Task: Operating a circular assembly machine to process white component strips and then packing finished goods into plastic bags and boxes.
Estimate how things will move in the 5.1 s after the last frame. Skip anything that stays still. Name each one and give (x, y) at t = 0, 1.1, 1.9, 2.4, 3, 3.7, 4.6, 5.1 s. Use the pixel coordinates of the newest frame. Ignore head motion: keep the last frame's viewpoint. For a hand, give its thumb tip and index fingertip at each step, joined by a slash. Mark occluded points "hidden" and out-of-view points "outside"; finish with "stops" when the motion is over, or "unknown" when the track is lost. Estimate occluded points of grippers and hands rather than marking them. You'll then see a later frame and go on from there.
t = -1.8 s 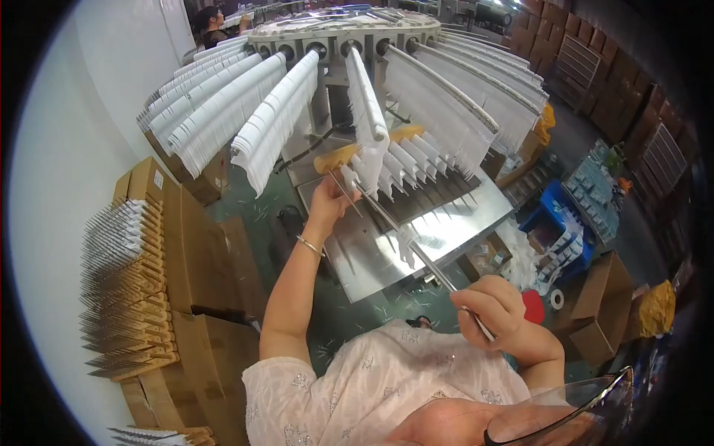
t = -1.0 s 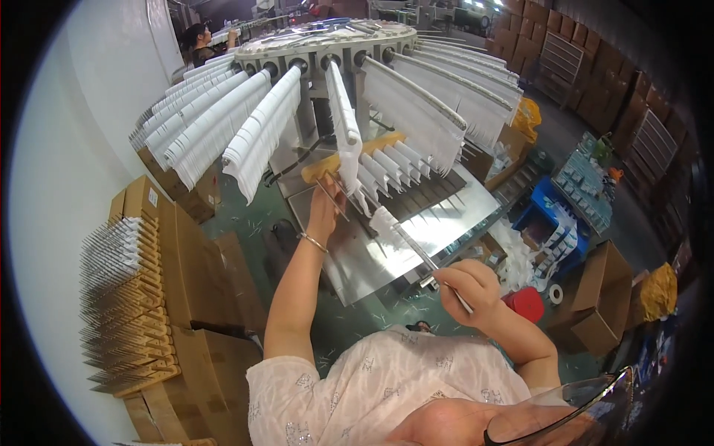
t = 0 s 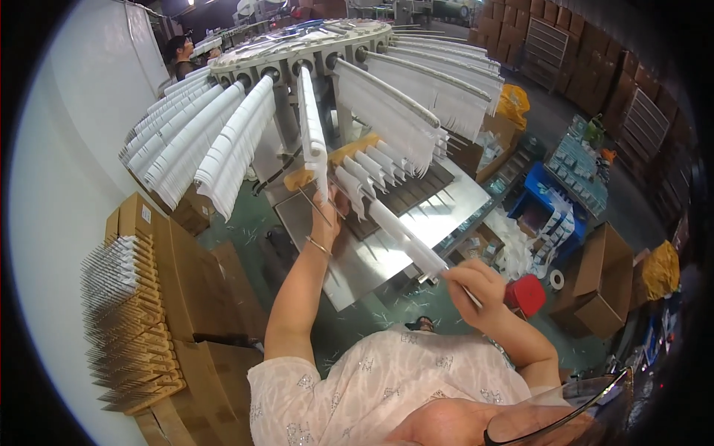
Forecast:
thin metal transfer rod: (417, 246) (491, 241) (525, 128) (536, 144) (518, 122) (497, 74) (450, 40) (438, 43)
bunch of white strips: (402, 236) (496, 247) (528, 131) (537, 144) (517, 129) (492, 84) (429, 51) (425, 49)
left hand: (332, 180)/(340, 185) (443, 245)/(433, 262) (511, 137)/(508, 136) (496, 131)/(497, 130) (482, 118)/(483, 115) (470, 67)/(468, 64) (504, 122)/(511, 109) (446, 195)/(447, 189)
right hand: (458, 281)/(450, 276) (549, 219)/(545, 213) (558, 156)/(555, 154) (570, 145)/(567, 145) (547, 121)/(546, 123) (522, 78)/(518, 80) (472, 41)/(464, 43) (473, 38)/(466, 47)

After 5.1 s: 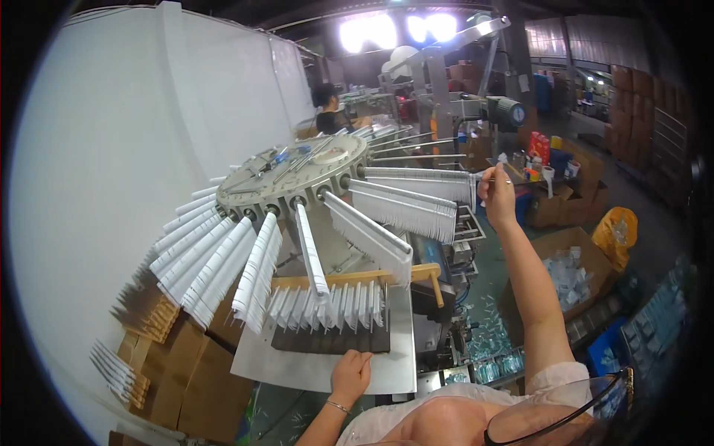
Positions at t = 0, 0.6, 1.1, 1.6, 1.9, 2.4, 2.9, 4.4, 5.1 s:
thin metal transfer rod: (441, 175) (447, 174) (453, 174) (475, 178) (533, 196) (447, 275) (300, 363) (282, 374) (277, 389)
bunch of white strips: hidden hidden hidden hidden hidden hidden hidden (317, 323) (273, 384)
left hand: (371, 361)/(374, 356) (373, 363)/(377, 359) (370, 361)/(373, 358) (368, 359)/(371, 356) (372, 358)/(376, 353) (378, 375)/(403, 350) (296, 366)/(319, 354) (300, 288)/(316, 291) (299, 286)/(313, 291)
right hand: (501, 163)/(487, 179) (497, 169)/(485, 182) (502, 167)/(488, 183) (526, 168)/(510, 181) (600, 201)/(589, 209) (465, 356)/(439, 354) (279, 413)/(275, 411) (282, 412)/(280, 405) (274, 442)/(271, 435)

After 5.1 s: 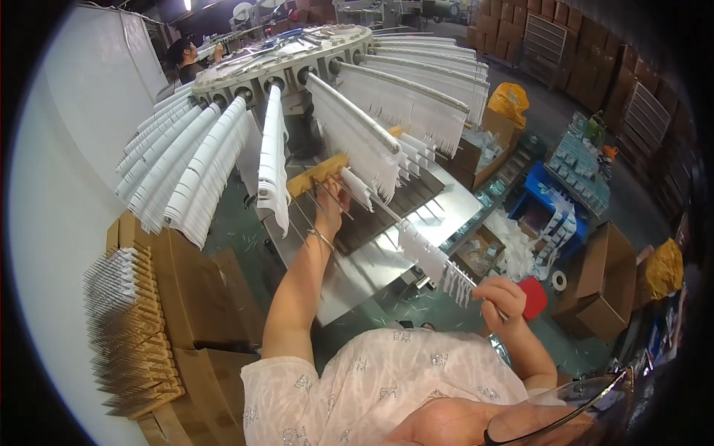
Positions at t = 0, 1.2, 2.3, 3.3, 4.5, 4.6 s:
thin metal transfer rod: (435, 252) (420, 238) (428, 227) (496, 219) (543, 141) (543, 139)
bunch of white strips: (424, 254) (388, 215) (417, 227) (498, 227) (544, 148) (544, 146)
left hand: (330, 174)/(344, 174) (335, 176)/(349, 178) (373, 211)/(363, 182) (448, 239)/(444, 253) (529, 127)/(530, 126) (530, 123)/(532, 122)
right hand: (487, 295)/(480, 292) (456, 269)/(449, 264) (473, 271)/(461, 261) (540, 185)/(532, 185) (568, 156)/(567, 154) (569, 156)/(568, 155)

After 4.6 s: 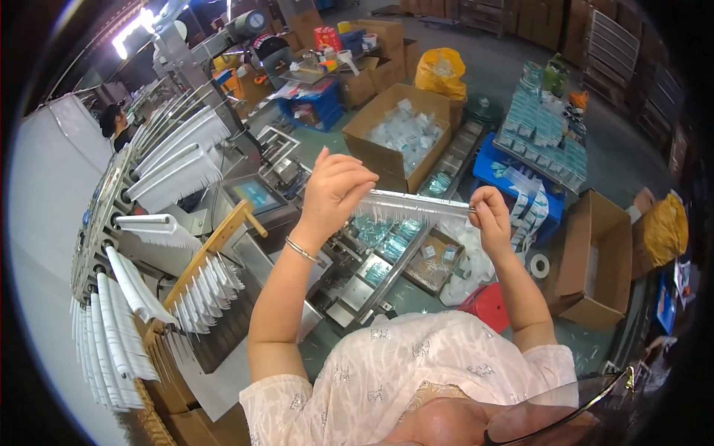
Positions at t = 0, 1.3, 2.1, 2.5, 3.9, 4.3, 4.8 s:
thin metal transfer rod: (408, 197) (407, 192) (355, 124) (318, 100) (194, 112) stops
bunch of white strips: (411, 210) (398, 203) (358, 129) (321, 105) (188, 128) (184, 129) (180, 129)
left hand: (370, 183)/(373, 179) (323, 181)/(331, 172) (293, 144)/(294, 137) (262, 126)/(262, 122) (286, 286)/(283, 278) (280, 303)/(279, 298) (279, 304)/(278, 300)
right hand: (479, 202)/(475, 200) (503, 194)/(500, 190) (412, 92)/(408, 93) (373, 70)/(368, 77) (234, 70)/(230, 80) (229, 71)/(229, 89) (233, 72)/(231, 89)

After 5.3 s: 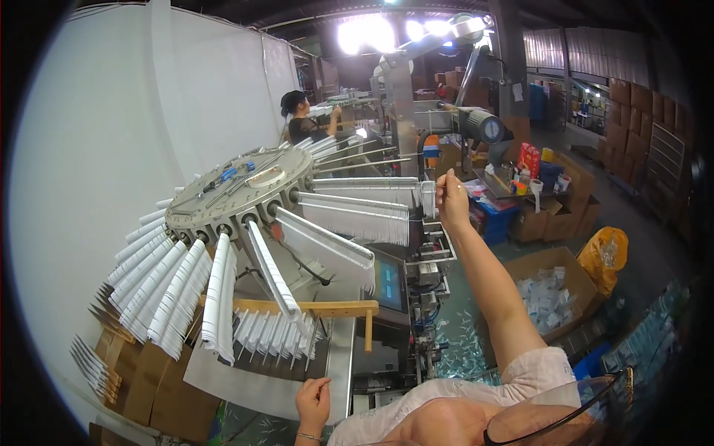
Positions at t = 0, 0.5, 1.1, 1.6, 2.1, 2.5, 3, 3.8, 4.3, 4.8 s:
thin metal transfer rod: (393, 182) (408, 183) (418, 184) (417, 183) (465, 186) (522, 291) (430, 362) (415, 349) (433, 328) (428, 335)
left hand: (327, 384)/(330, 382) (326, 385)/(329, 381) (327, 385)/(330, 381) (327, 386)/(330, 382) (328, 386)/(331, 382) (374, 392)/(381, 385) (388, 390)/(396, 369) (379, 391)/(382, 370) (404, 372)/(399, 347) (433, 369)/(427, 336)
right hand: (452, 170)/(441, 185) (471, 169)/(459, 182) (475, 174)/(464, 184) (475, 172)/(465, 184) (520, 176)/(510, 186) (551, 276)/(546, 289) (477, 278)/(457, 288) (436, 200)/(434, 201) (464, 324)/(462, 313) (424, 409)/(429, 403)

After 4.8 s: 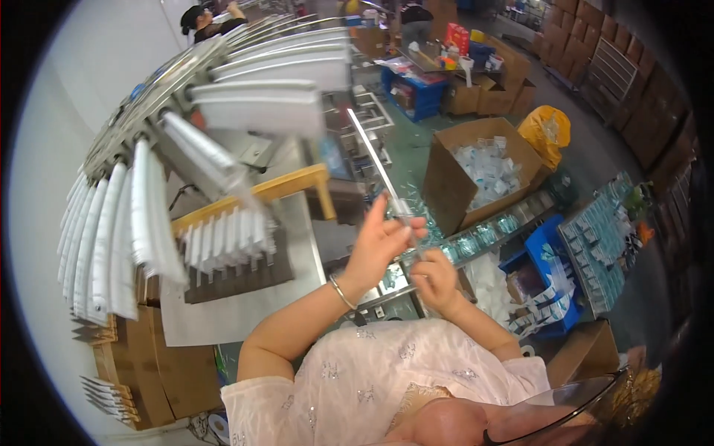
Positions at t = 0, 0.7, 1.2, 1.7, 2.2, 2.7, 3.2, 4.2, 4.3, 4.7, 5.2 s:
thin metal transfer rod: (390, 192) (192, 339) (184, 352) (194, 339) (202, 336) (234, 356) (262, 352) (472, 216) (468, 203) (469, 211) (485, 195)
bunch of white strips: hidden (195, 248) (195, 248) (216, 286) (202, 297) (203, 367) (235, 368) (484, 217) (478, 199) (470, 220) (491, 203)
left hand: (408, 228)/(389, 194) (188, 230)/(203, 221) (214, 311)/(219, 299) (209, 263)/(219, 256) (222, 217)/(232, 225) (230, 267)/(232, 247) (233, 297)/(226, 275) (451, 282)/(458, 288) (467, 270)/(475, 273) (456, 232)/(467, 224) (463, 162)/(469, 158)
right hand: (410, 278)/(413, 270) (226, 408)/(215, 400) (214, 412)/(200, 407) (218, 384)/(207, 377) (229, 389)/(218, 382) (262, 423)/(257, 417) (309, 424)/(307, 417) (444, 310)/(455, 300) (454, 286)/(463, 278) (514, 268)/(512, 262) (530, 230)/(527, 226)

